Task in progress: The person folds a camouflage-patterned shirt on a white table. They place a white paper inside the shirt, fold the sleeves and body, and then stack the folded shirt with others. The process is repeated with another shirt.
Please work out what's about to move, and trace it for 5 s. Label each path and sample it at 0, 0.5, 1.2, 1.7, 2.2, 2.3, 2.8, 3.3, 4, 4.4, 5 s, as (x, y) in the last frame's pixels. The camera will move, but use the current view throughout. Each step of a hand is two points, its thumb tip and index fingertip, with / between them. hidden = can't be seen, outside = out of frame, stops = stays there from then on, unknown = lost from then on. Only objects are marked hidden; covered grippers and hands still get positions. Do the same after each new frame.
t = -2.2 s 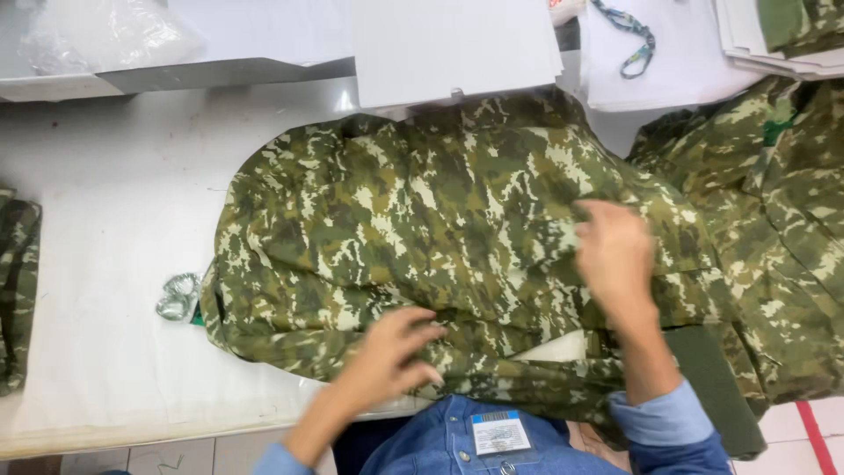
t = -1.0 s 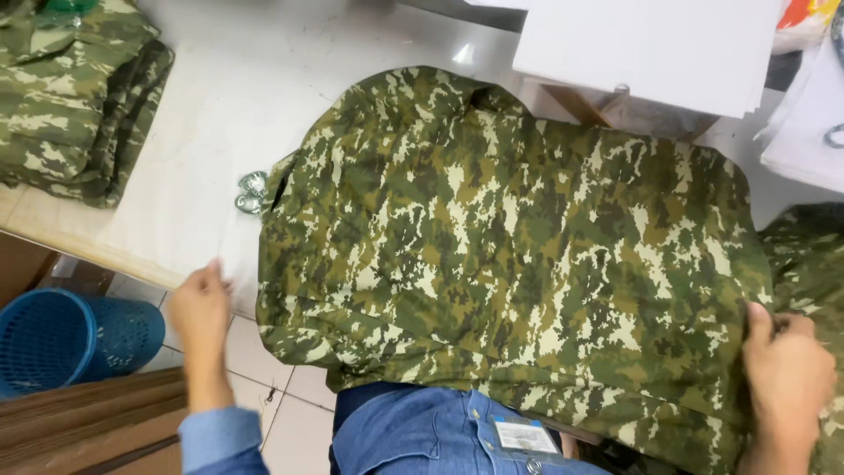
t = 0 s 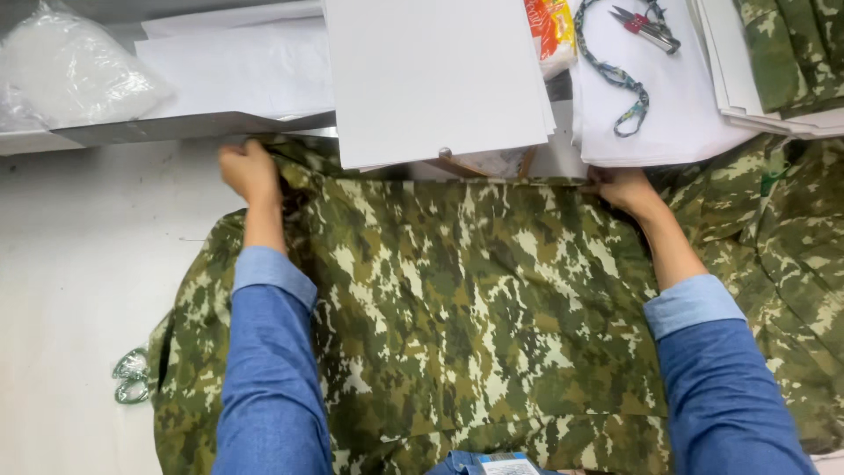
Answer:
camouflage shirt: (455, 323) (437, 326) (396, 349) (396, 349) (396, 349) (396, 349) (461, 410) (418, 316) (405, 331) (412, 339) (401, 333)
white paper insert: (438, 66) (438, 66) (460, 65) (450, 87) (291, 427) (306, 421) (297, 376) (247, 369) (197, 423) (178, 445) (187, 429)
left hand: (271, 146)/(259, 145) (208, 294)/(185, 292) (288, 380)/(267, 352) (283, 416)/(283, 398) (227, 398)/(191, 398) (245, 393)/(194, 404) (153, 387)/(111, 382) (123, 378)/(125, 374) (141, 446)/(141, 461) outside outside
right hand: (591, 189)/(592, 187) (549, 237)/(560, 213) (381, 114)/(402, 94) (401, 82)/(407, 98) (425, 395)/(428, 370) (429, 359)/(447, 330) (417, 333)/(415, 297) (373, 328)/(374, 299) (349, 362)/(356, 312) (344, 369)/(349, 316) (344, 386)/(309, 380)

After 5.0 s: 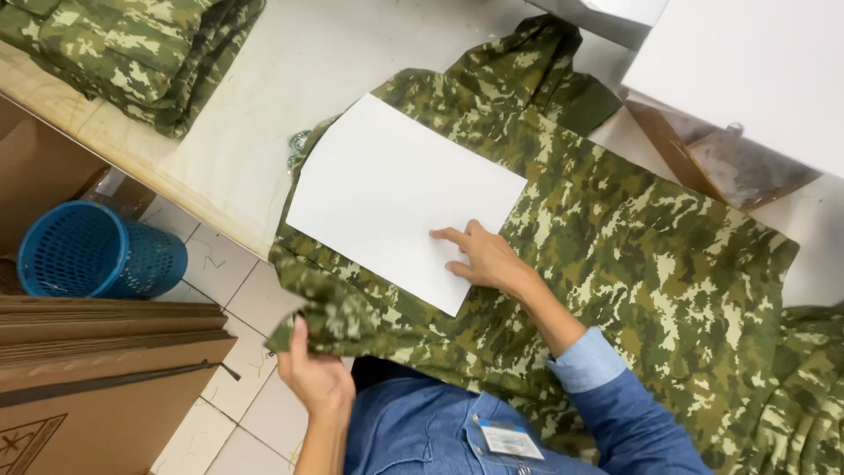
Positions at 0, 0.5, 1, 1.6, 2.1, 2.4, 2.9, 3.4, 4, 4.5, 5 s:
camouflage shirt: (547, 257) (545, 251) (536, 245) (524, 241) (527, 238) (525, 253) (528, 252) (525, 249) (527, 265) (532, 268) (533, 272)
white paper insert: (402, 201) (424, 153) stops
left hand: (315, 324)/(312, 329) (449, 293)/(452, 271) (461, 251)/(454, 245) (449, 246)/(435, 236) (400, 220)/(401, 173) (374, 206)/(380, 195) (371, 211)/(375, 215) (378, 213)/(375, 219) (365, 234)/(393, 202) (364, 229)/(375, 195) (405, 202)/(408, 180)
right hand: (460, 266)/(437, 242) (475, 264)/(465, 254) (592, 384)/(579, 354) (544, 101)/(543, 100) (652, 117)/(653, 104) (682, 310)/(669, 301) (590, 341)/(602, 332) (560, 338)/(585, 302) (524, 80)/(544, 102) (458, 346)/(399, 341) (676, 260)/(635, 209)

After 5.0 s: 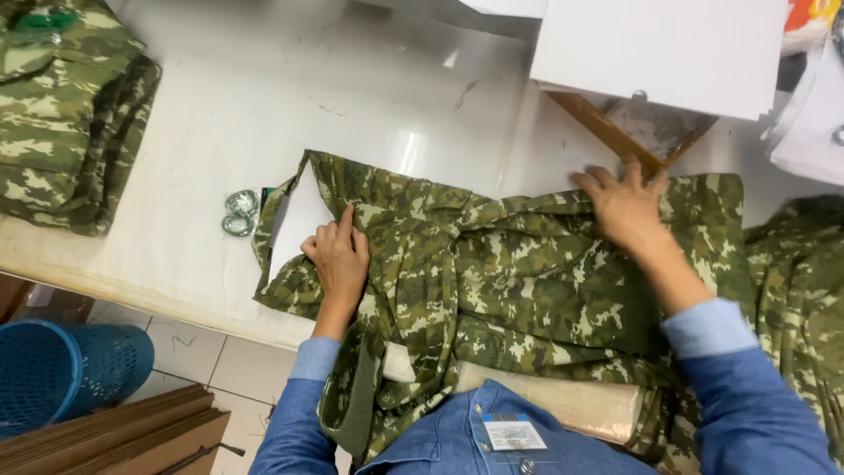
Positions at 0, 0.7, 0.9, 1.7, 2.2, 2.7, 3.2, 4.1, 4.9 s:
camouflage shirt: (501, 270) (525, 273) (510, 271) (498, 261) (509, 267) (494, 276) (477, 262) (481, 277) (498, 299)
left hand: (358, 241)/(354, 218) (348, 250)/(345, 226) (348, 245)/(344, 222) (330, 253)/(332, 252) (342, 240)/(332, 241) (336, 238)/(325, 238) (331, 240)/(325, 235) (333, 252)/(312, 247) (345, 282)/(365, 260)
right hand: (624, 226)/(575, 189) (454, 253)/(453, 218) (411, 252)/(412, 230) (363, 258)/(364, 244) (361, 279)/(353, 253) (541, 120)/(532, 117) (515, 131)/(508, 121) (332, 240)/(335, 237) (568, 266)/(586, 255)

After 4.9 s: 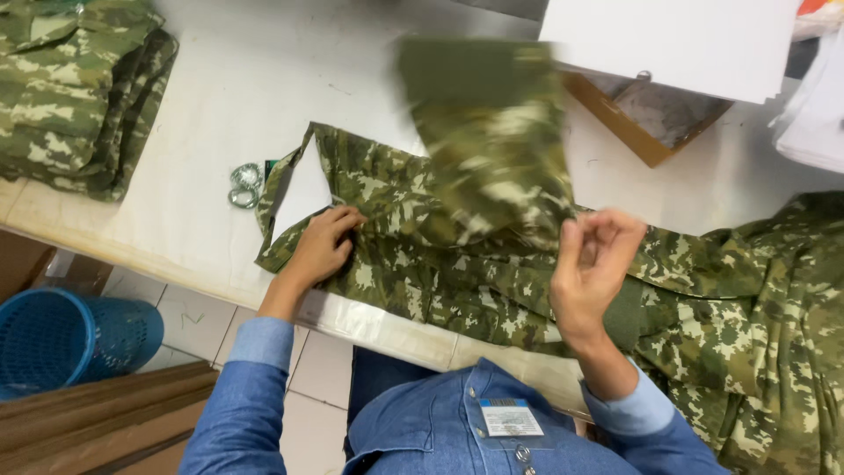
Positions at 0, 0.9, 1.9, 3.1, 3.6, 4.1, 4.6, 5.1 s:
camouflage shirt: (494, 270) (482, 262) (462, 248) (425, 219) (451, 248) (472, 277) (474, 268) (478, 276)
left hand: (347, 250)/(368, 230) (367, 211)/(364, 217) (467, 245)/(453, 206) (348, 283)/(361, 279) (373, 308)/(358, 335) (444, 245)/(410, 220) (423, 185)/(413, 194) (438, 179)/(422, 175)
right hand: (562, 235)/(581, 224) (643, 263)/(654, 258) (618, 300)/(644, 304) (407, 151)/(417, 146) (523, 299)/(531, 320) (550, 171)/(537, 158) (538, 172)/(542, 205) (547, 182)/(566, 168)

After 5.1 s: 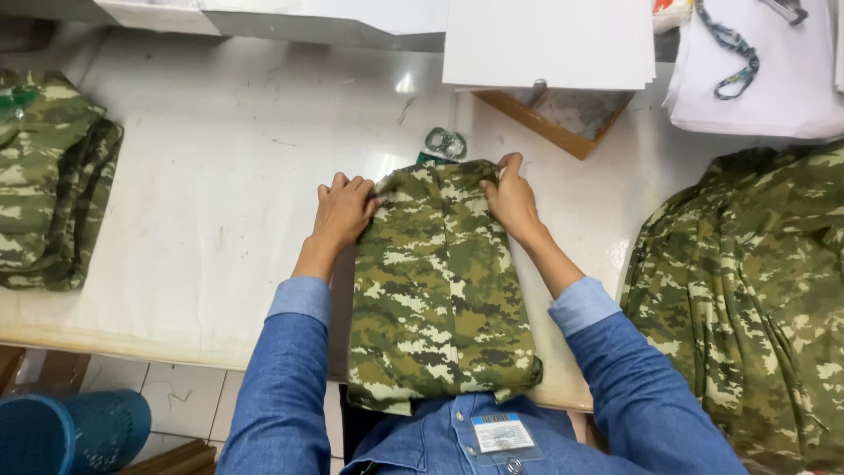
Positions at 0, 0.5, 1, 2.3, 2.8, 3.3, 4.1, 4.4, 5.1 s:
camouflage shirt: (442, 288) (444, 291) (455, 286) (392, 218) (429, 210) (416, 201) (420, 208) (420, 204) (428, 212)
white paper insert: hidden hidden hidden (479, 284) (420, 297) (439, 283) (448, 288) (420, 292) (450, 297)
left hand: (385, 204)/(371, 203) (390, 206)/(387, 167) (399, 190)/(395, 175) (488, 230)/(491, 236) (416, 262)/(424, 242) (415, 252)/(421, 239) (381, 312)/(375, 312) (373, 301)/(372, 297) (378, 316)/(369, 290)
right hand: (485, 187)/(500, 172) (484, 230)/(482, 201) (493, 224)/(496, 216) (424, 318)/(426, 300) (452, 322)/(440, 315) (476, 266)/(467, 247) (505, 261)/(508, 261) (452, 270)/(425, 254) (507, 274)/(511, 269)

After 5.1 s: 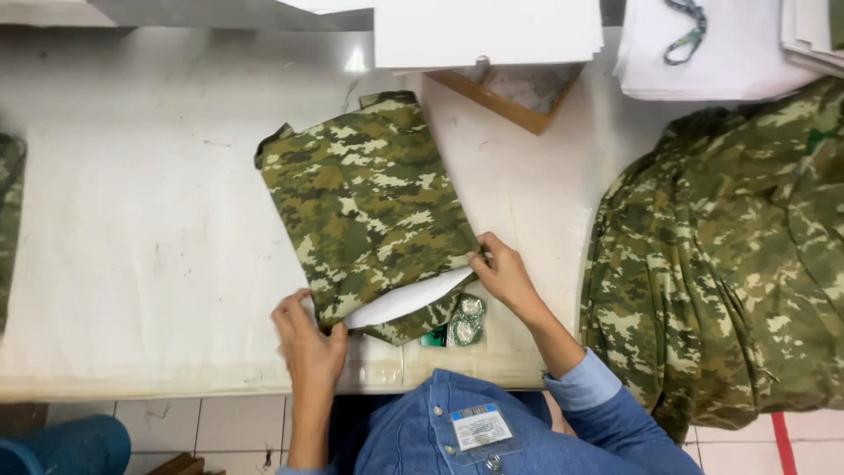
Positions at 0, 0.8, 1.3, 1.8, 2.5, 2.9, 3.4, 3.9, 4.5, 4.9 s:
camouflage shirt: (369, 214) (340, 196) (340, 196) (340, 196) (340, 196) (334, 199) stops
white paper insert: (406, 300) (352, 306) stops
small clear plastic clip: hidden hidden hidden hidden hidden hidden (444, 256) (439, 257) (427, 255) (427, 255)
left hand: (332, 333)/(317, 308) (431, 273)/(428, 252) (432, 267)/(426, 246) (431, 265)/(425, 243) (428, 268)/(423, 248) (436, 265)/(425, 247) (436, 266)/(428, 256) (436, 266)/(430, 258) (436, 267)/(422, 269) (420, 281)/(424, 271)
right hand: (462, 266)/(465, 260) (485, 73)/(493, 71) (480, 72)/(490, 72) (513, 56)/(519, 28) (502, 106)/(507, 100) (441, 257)/(434, 245) (451, 268)/(453, 265) (450, 268)/(444, 266) (438, 264)/(432, 247) (435, 272)/(419, 245)

